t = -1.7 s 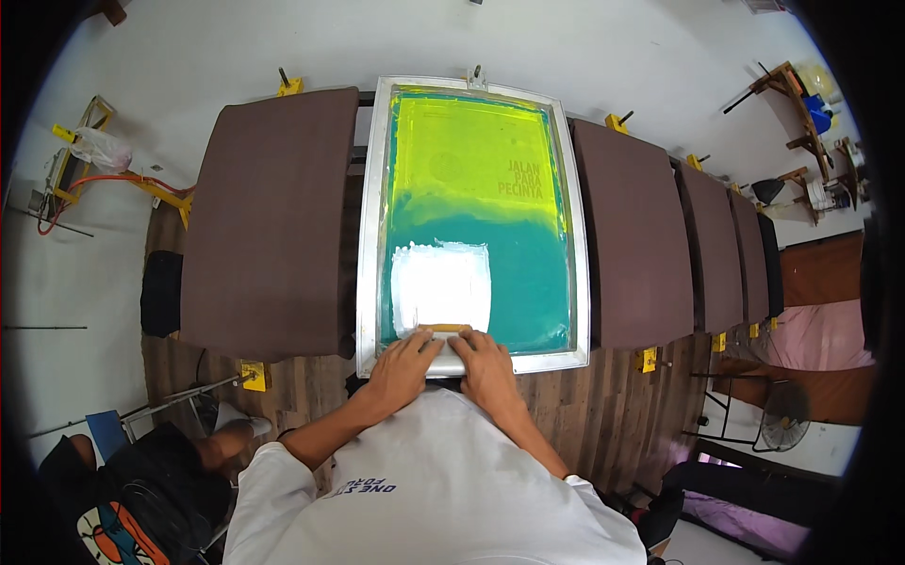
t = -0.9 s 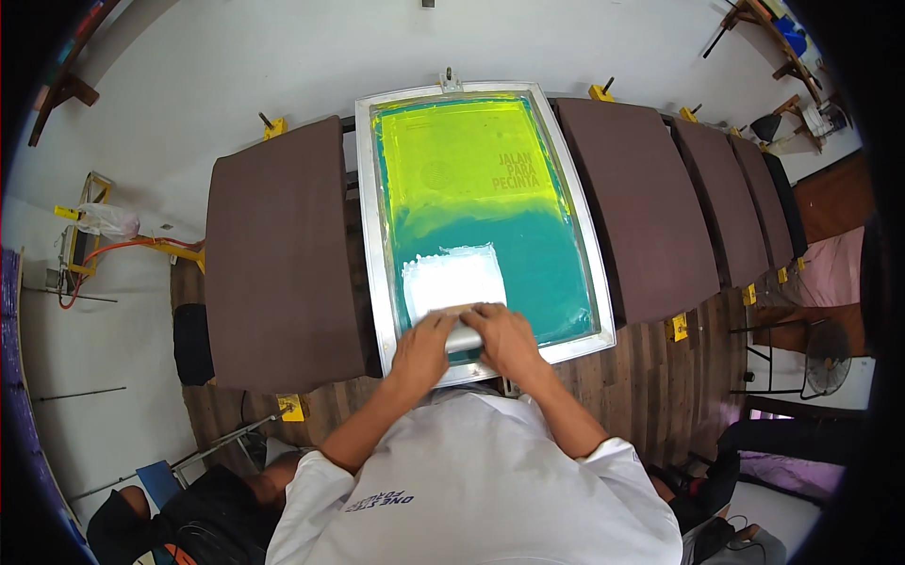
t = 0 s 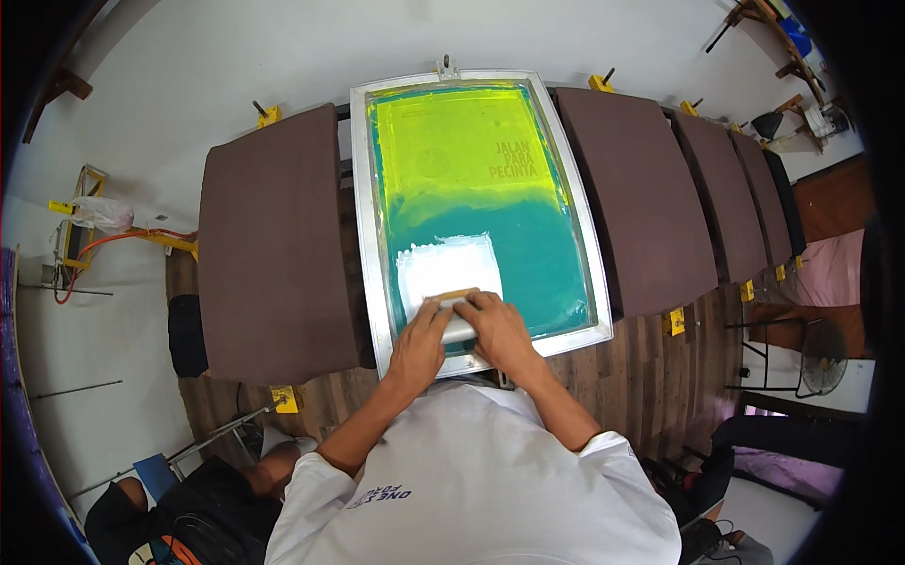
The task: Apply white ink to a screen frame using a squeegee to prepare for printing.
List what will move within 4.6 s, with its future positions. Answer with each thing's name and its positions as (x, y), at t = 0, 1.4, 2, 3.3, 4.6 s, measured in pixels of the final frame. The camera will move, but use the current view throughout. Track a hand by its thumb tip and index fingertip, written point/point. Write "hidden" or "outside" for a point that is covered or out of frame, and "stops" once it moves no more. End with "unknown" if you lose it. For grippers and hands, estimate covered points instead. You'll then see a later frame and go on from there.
metal-handled squeegee with yellow blade: (455, 318) (458, 336) (459, 339) (447, 280) (460, 334)
left hand: (434, 340)/(447, 307) (435, 359)/(451, 326) (436, 366)/(453, 330) (426, 288)/(440, 265) (432, 351)/(450, 328)
right hand: (482, 336)/(459, 306) (479, 357)/(460, 327) (478, 356)/(463, 331) (467, 287)/(453, 268) (483, 347)/(469, 323)

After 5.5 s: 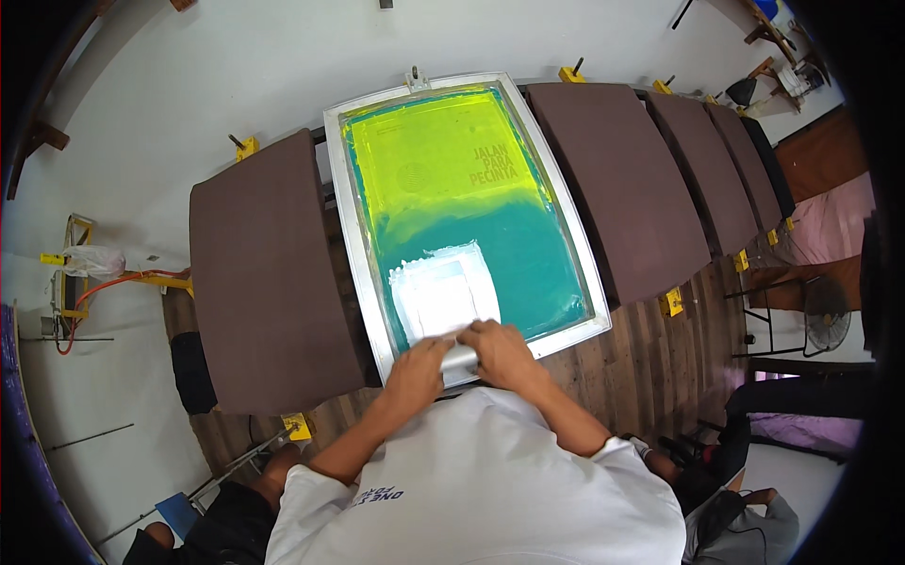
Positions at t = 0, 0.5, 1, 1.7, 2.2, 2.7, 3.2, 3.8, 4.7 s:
metal-handled squeegee with yellow blade: (457, 355) (453, 326) (445, 302) (433, 282) (454, 340) (447, 317) (460, 365) (462, 352) (469, 337)
left hand: (432, 367)/(449, 340) (429, 347)/(444, 318) (421, 314)/(437, 290) (415, 296)/(427, 272) (433, 357)/(448, 332) (425, 330)/(442, 304) (436, 388)/(449, 355) (439, 368)/(450, 342) (447, 349)/(463, 329)
right hand: (481, 358)/(463, 342) (477, 335)/(464, 317) (471, 306)/(454, 290) (457, 285)/(443, 272) (478, 349)/(463, 327) (473, 321)/(460, 308) (484, 371)/(469, 353) (484, 360)/(468, 339) (498, 345)/(482, 325)

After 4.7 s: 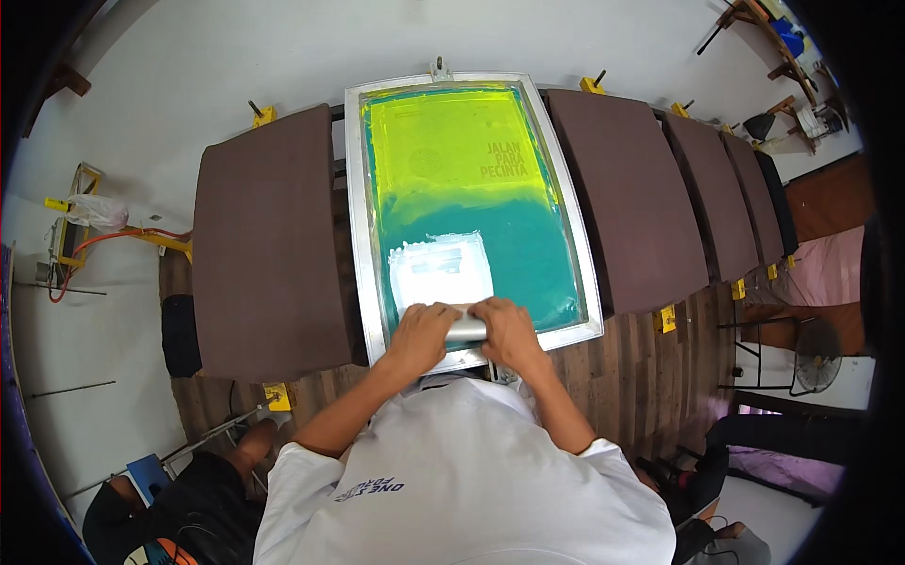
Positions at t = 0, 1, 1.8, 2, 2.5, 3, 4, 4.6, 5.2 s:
metal-handled squeegee with yellow blade: (461, 325) (447, 329) (448, 296) (447, 281) (455, 327) (448, 304) (450, 308) (449, 312) (450, 321)
left hand: (438, 334)/(457, 316) (422, 340)/(439, 315) (422, 312)/(438, 285) (421, 292)/(437, 273) (430, 337)/(444, 318) (421, 324)/(439, 290) (423, 329)/(443, 299) (422, 340)/(442, 306) (424, 346)/(444, 314)
right hand: (489, 337)/(476, 315) (477, 336)/(457, 316) (475, 307)/(458, 288) (472, 291)/(458, 269) (484, 339)/(464, 313) (474, 320)/(453, 287) (475, 322)/(453, 295) (473, 328)/(454, 299) (475, 338)/(455, 305)

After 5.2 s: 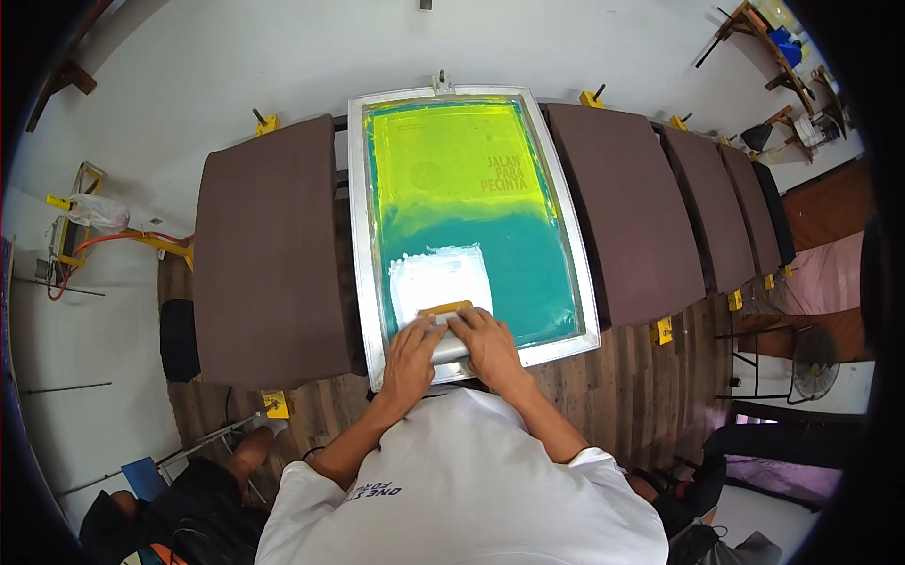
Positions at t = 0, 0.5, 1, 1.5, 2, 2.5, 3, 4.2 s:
metal-handled squeegee with yellow blade: (448, 333) (450, 347) (450, 359) (451, 363) (443, 300) (449, 338) (445, 329) (456, 358)
left hand: (422, 357)/(442, 326) (423, 369)/(444, 338) (422, 380)/(446, 351) (425, 385)/(447, 354) (416, 315)/(436, 290) (423, 352)/(444, 325) (417, 346)/(437, 318) (431, 368)/(448, 346)
right hand: (473, 350)/(453, 317) (470, 364)/(452, 334) (472, 370)/(456, 346) (474, 372)/(456, 350) (466, 311)/(449, 294) (474, 348)/(456, 326) (467, 340)/(452, 318) (482, 361)/(463, 344)

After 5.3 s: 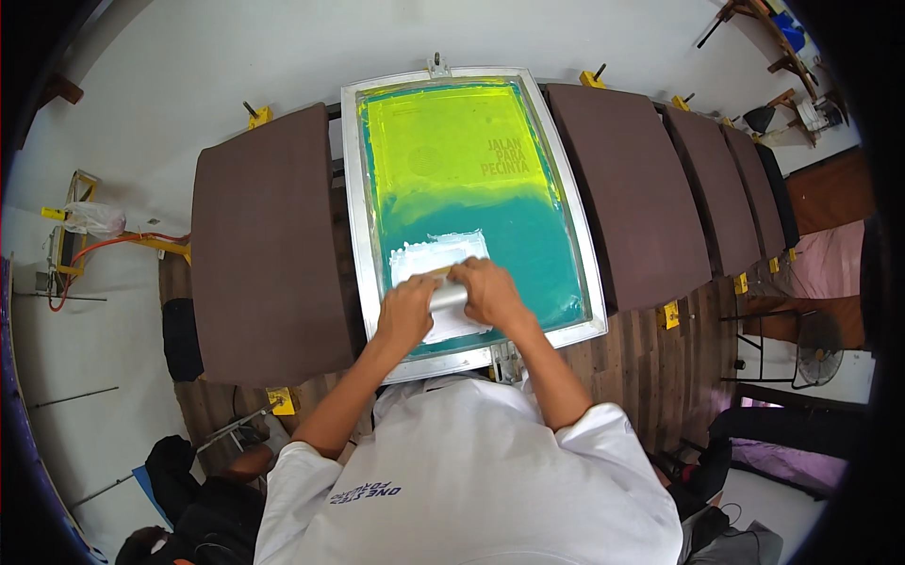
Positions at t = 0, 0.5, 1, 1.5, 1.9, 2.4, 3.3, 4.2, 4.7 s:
metal-handled squeegee with yellow blade: (447, 291) (443, 294) (455, 345) (449, 303) (459, 348) (448, 296) (448, 313) (459, 350) (448, 313)
left hand: (422, 305)/(437, 283) (420, 307)/(439, 289) (428, 356)/(448, 329) (425, 314)/(439, 299) (431, 363)/(451, 336) (422, 303)/(439, 283) (420, 334)/(443, 301) (432, 371)/(452, 338) (420, 331)/(441, 296)
right hand: (467, 301)/(454, 278) (472, 302)/(456, 287) (483, 349)/(464, 331) (473, 315)/(458, 293) (482, 361)/(469, 337) (477, 299)/(457, 282) (474, 329)/(455, 303) (489, 358)/(465, 332) (473, 315)/(455, 294)

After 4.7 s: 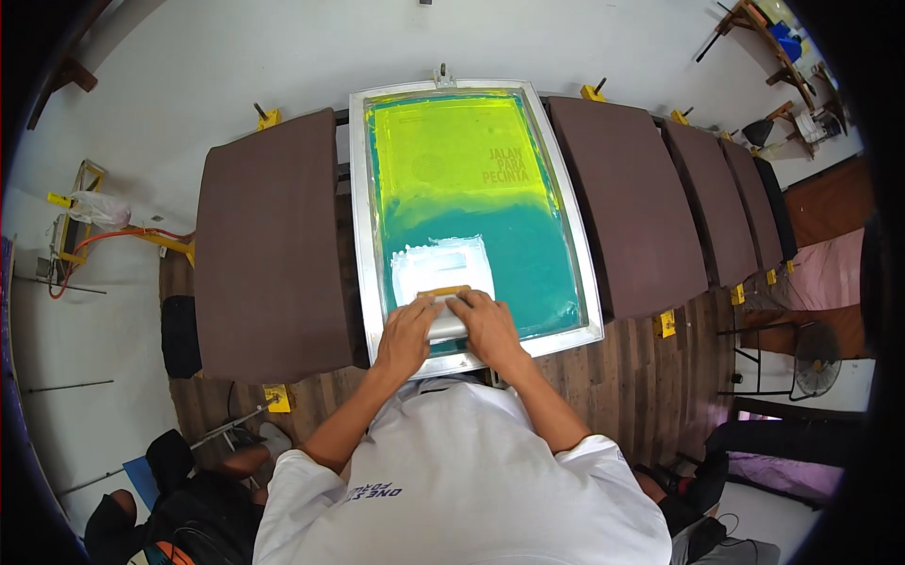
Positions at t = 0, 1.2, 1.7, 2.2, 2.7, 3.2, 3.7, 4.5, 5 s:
metal-handled squeegee with yellow blade: (445, 315) (448, 326) (450, 334) (451, 345) (453, 354) (454, 358) (454, 359) stops
left hand: (418, 333)/(439, 299) (421, 351)/(442, 318) (423, 356)/(444, 323) (420, 369)/(445, 334) (425, 376)/(448, 347) (425, 381)/(446, 350) (431, 390)/(449, 355) (367, 324)/(350, 311) (359, 318)/(362, 321)
right hand: (470, 318)/(453, 297) (474, 343)/(452, 313) (475, 354)/(455, 320) (475, 359)/(457, 331) (478, 369)/(460, 341) (524, 529)/(516, 532) outside (583, 299)/(597, 287) (591, 285)/(592, 274)

